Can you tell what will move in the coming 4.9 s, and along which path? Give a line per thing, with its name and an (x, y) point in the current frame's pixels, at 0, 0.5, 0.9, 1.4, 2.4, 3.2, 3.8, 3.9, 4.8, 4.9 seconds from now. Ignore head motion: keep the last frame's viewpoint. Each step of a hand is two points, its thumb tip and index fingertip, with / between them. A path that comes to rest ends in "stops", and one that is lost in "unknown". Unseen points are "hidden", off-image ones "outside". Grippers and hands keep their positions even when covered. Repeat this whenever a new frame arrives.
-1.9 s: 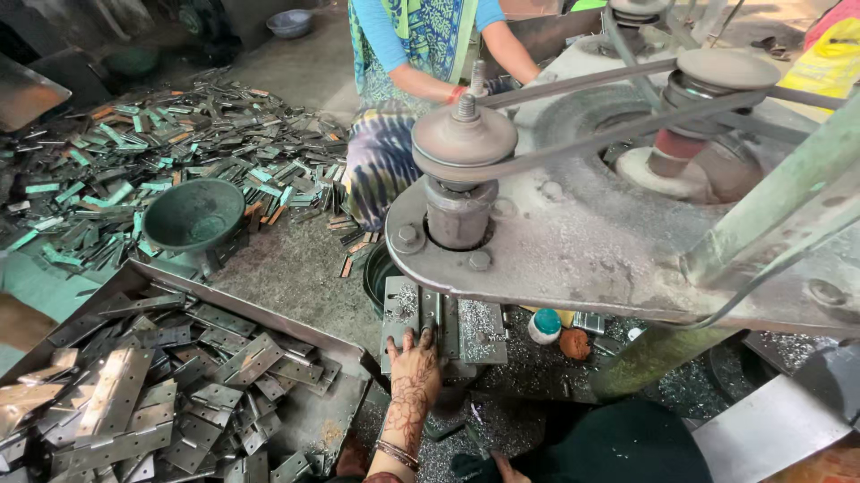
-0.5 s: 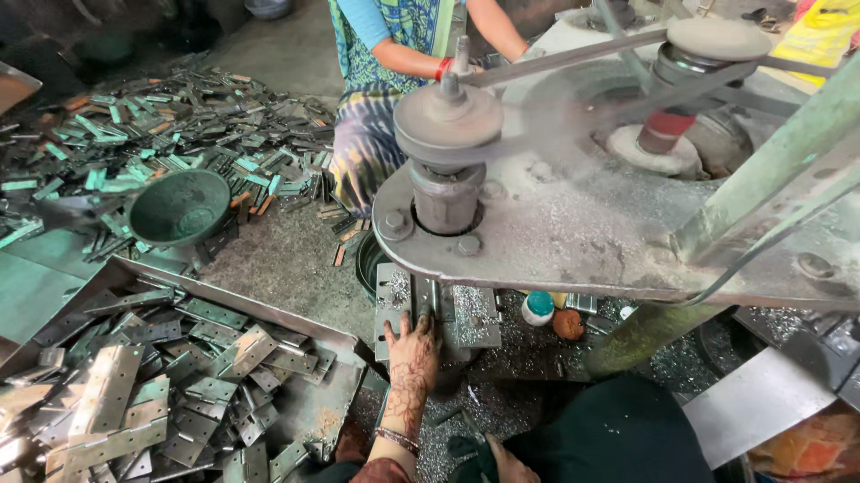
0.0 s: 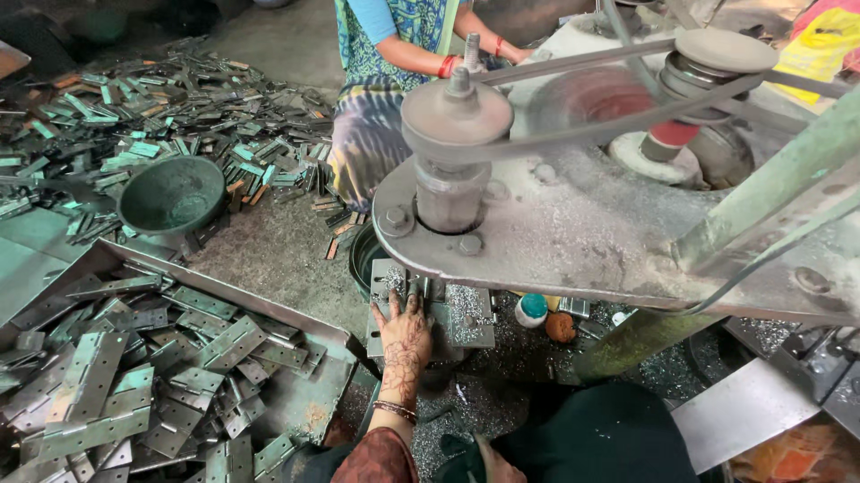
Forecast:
steel butt hinge: hidden hidden (263, 450) (247, 438) (440, 311) (436, 296) (433, 293) (434, 286) (432, 281) (430, 287)
left hand: (429, 322)/(420, 298) (391, 327)/(379, 298) (271, 460)/(247, 443) (264, 439)/(231, 432) (448, 360)/(447, 328) (437, 329)/(435, 317) (430, 326)/(428, 313) (432, 326)/(429, 314) (428, 322)/(424, 317) (423, 318)/(421, 315)

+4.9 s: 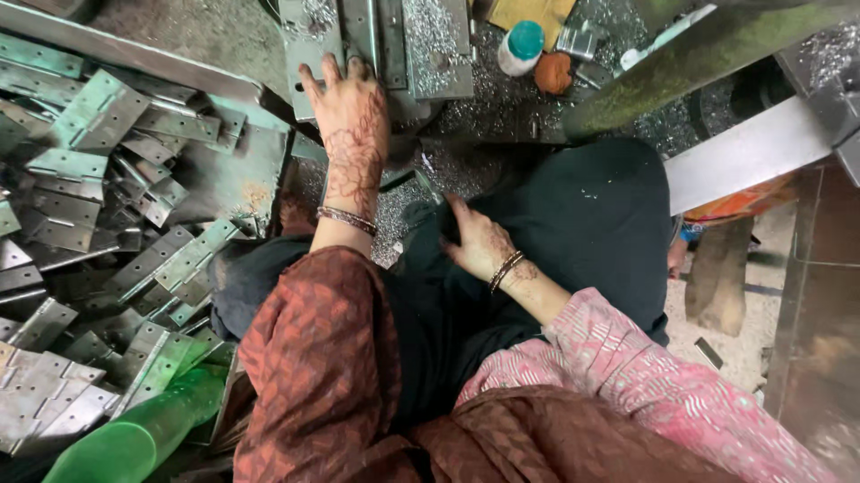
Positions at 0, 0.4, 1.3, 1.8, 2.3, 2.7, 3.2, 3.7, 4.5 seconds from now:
bent metal lever handle: (429, 186) (427, 195) (429, 192) (434, 198) (435, 199) (438, 194) (444, 195) (439, 204) (439, 207)
steel butt hinge: (375, 43) (371, 21) (376, 19) (372, 20) (368, 21) (374, 5) (386, 74) (387, 98) (439, 103)
left hand: (369, 92)/(366, 89) (369, 85)/(370, 76) (379, 90)/(371, 50) (375, 74)/(359, 32) (375, 74)/(361, 34) (373, 67)/(361, 29) (386, 152)/(381, 143) (379, 162)/(377, 140) (363, 110)/(344, 75)
right hand: (445, 242)/(452, 194) (439, 250)/(447, 200) (441, 242)/(451, 192) (443, 253)/(452, 204) (448, 252)/(457, 204) (446, 250)/(453, 204) (453, 249)/(462, 194) (450, 259)/(460, 203) (471, 130)/(480, 104)

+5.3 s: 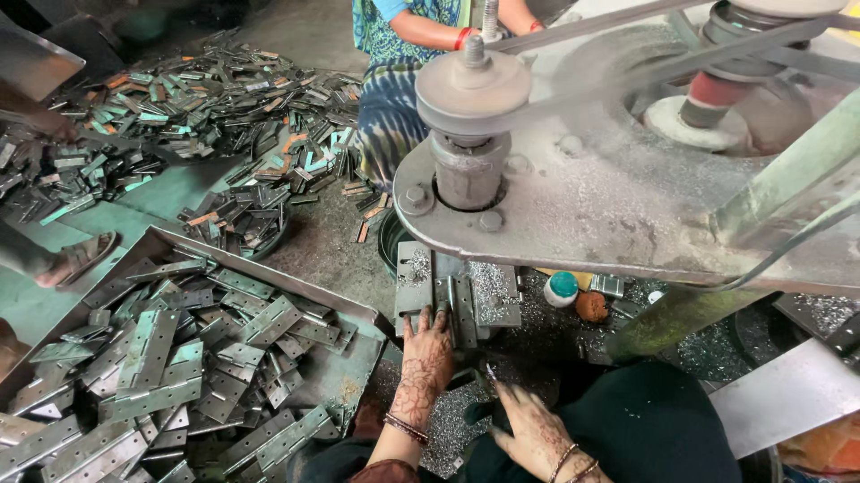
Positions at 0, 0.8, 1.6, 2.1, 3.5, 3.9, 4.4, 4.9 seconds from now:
bent metal lever handle: (485, 382) (487, 399) (487, 395) (486, 382) (498, 389) (478, 371) stops
steel butt hinge: (453, 311) (452, 299) (450, 289) (451, 274) (456, 256) (449, 253) stops
steel butt hinge: hidden hidden hidden hidden hidden (280, 438) (266, 421) (316, 350)
left hand: (456, 354)/(450, 321) (444, 341)/(448, 314) (452, 319)/(446, 305) (447, 314)/(449, 295) (458, 294)/(447, 271) (345, 360)/(333, 338) (297, 429)/(275, 411) (327, 376)/(329, 335)
right hand: (491, 432)/(500, 380) (499, 454)/(507, 398) (500, 454)/(506, 397) (502, 445)/(506, 391) (504, 444)/(515, 392) (500, 419)/(504, 373) stops

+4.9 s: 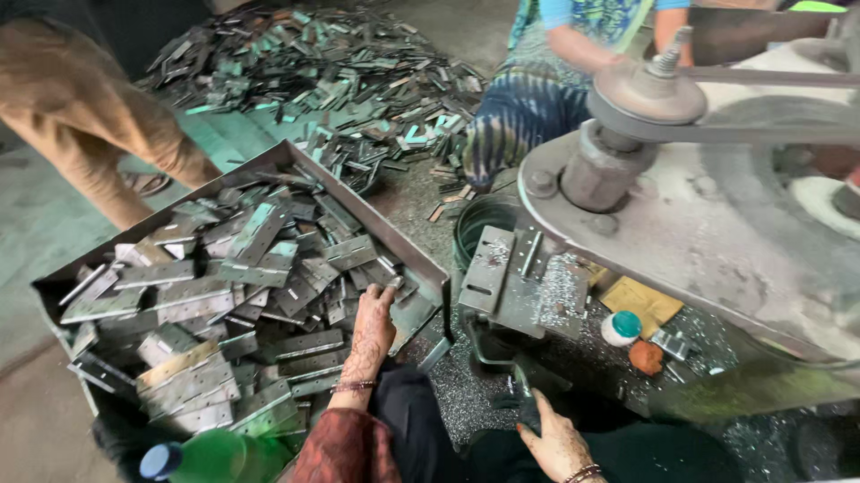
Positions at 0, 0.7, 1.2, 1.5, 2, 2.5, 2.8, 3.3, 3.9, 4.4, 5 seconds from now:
bent metal lever handle: (519, 376) (528, 389) (508, 406) (518, 394) (515, 401) (517, 401) (516, 401) (517, 405) (516, 396) (520, 401) (523, 387)
steel butt hinge: (387, 290) (521, 308) (522, 295) (526, 294) (527, 281) (527, 276) (530, 278) (534, 273) (532, 270) (532, 271) (523, 305)
left hand: (381, 318)/(395, 284) (501, 341)/(514, 322) (493, 328)/(506, 310) (501, 321)/(509, 305) (509, 318)/(509, 308) (515, 320)/(512, 317) (512, 318)/(511, 314) (516, 306)/(522, 297) (517, 297)/(519, 277) (518, 291)/(519, 271) (495, 348)/(500, 335)
right hand: (519, 428)/(537, 388) (516, 442)/(539, 404) (500, 454)/(523, 418) (511, 457)/(534, 409) (505, 457)/(528, 414) (507, 448)/(531, 411) (506, 455)/(531, 416) (505, 455)/(530, 417) (510, 456)/(530, 412) (507, 443)/(529, 407) (515, 438)/(535, 397)

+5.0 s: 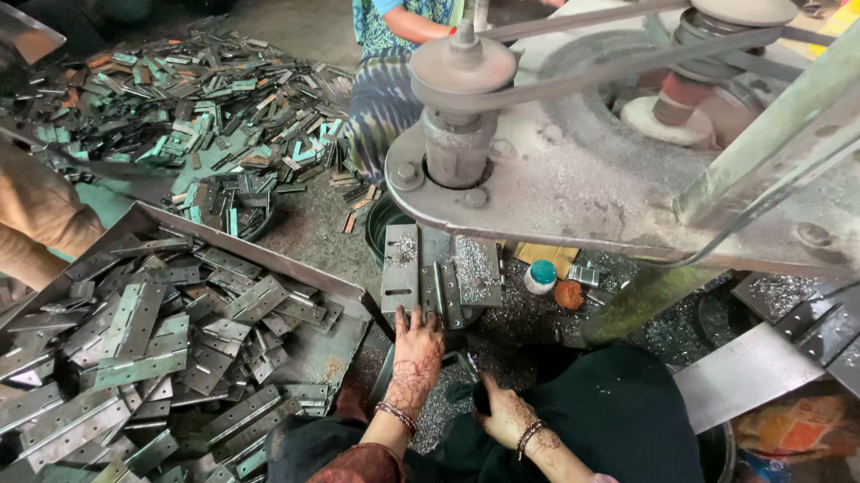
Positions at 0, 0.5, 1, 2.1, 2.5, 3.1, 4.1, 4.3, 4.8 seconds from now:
steel butt hinge: (441, 294) (444, 308) (461, 293) (443, 282) (442, 277) (441, 266) (444, 248) (435, 241) (435, 241)
left hand: (433, 342)/(435, 328) (428, 325)/(428, 300) (402, 301)/(400, 272) (437, 319)/(443, 294) (443, 304)/(436, 283) (438, 293)/(440, 281) (449, 280)/(437, 258) (435, 279)/(424, 260) (295, 389)/(290, 375)
right hand: (478, 418)/(485, 372) (478, 393)/(487, 366) (488, 315)/(493, 296) (482, 436)/(490, 384) (484, 437)/(492, 387) (482, 440)/(490, 392) (486, 429)/(497, 386) (488, 427)/(499, 378) (485, 403)/(491, 358)

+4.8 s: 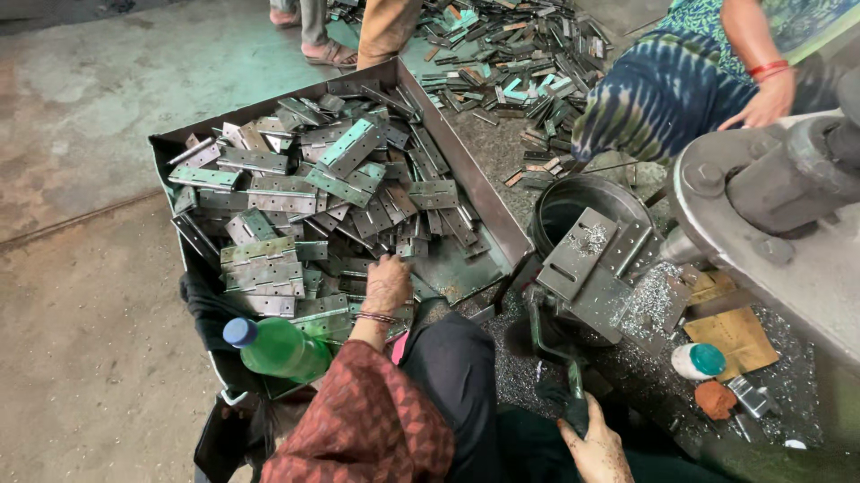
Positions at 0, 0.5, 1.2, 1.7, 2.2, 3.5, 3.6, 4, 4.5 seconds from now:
bent metal lever handle: (574, 373) (571, 372) (570, 382) (569, 384) (564, 389) (557, 384) (557, 380) (555, 384) (554, 393)
steel butt hinge: (365, 268) (371, 268) (553, 286) (593, 307) (608, 296) (613, 278) stops
left hand: (410, 284)/(411, 270) (394, 300)/(408, 282) (535, 276)/(562, 234) (560, 334)/(582, 304) (567, 323)/(583, 307) (580, 302)/(586, 293) (585, 297)/(587, 293) (589, 300)/(595, 284) (590, 293)/(599, 274)
right hand: (557, 422)/(586, 389) (556, 425)/(586, 392) (548, 435)/(581, 402) (550, 440)/(581, 400) (542, 446)/(573, 411) (533, 438)/(568, 405) (534, 442)/(569, 405) (528, 434)/(561, 406) (530, 443)/(564, 410)

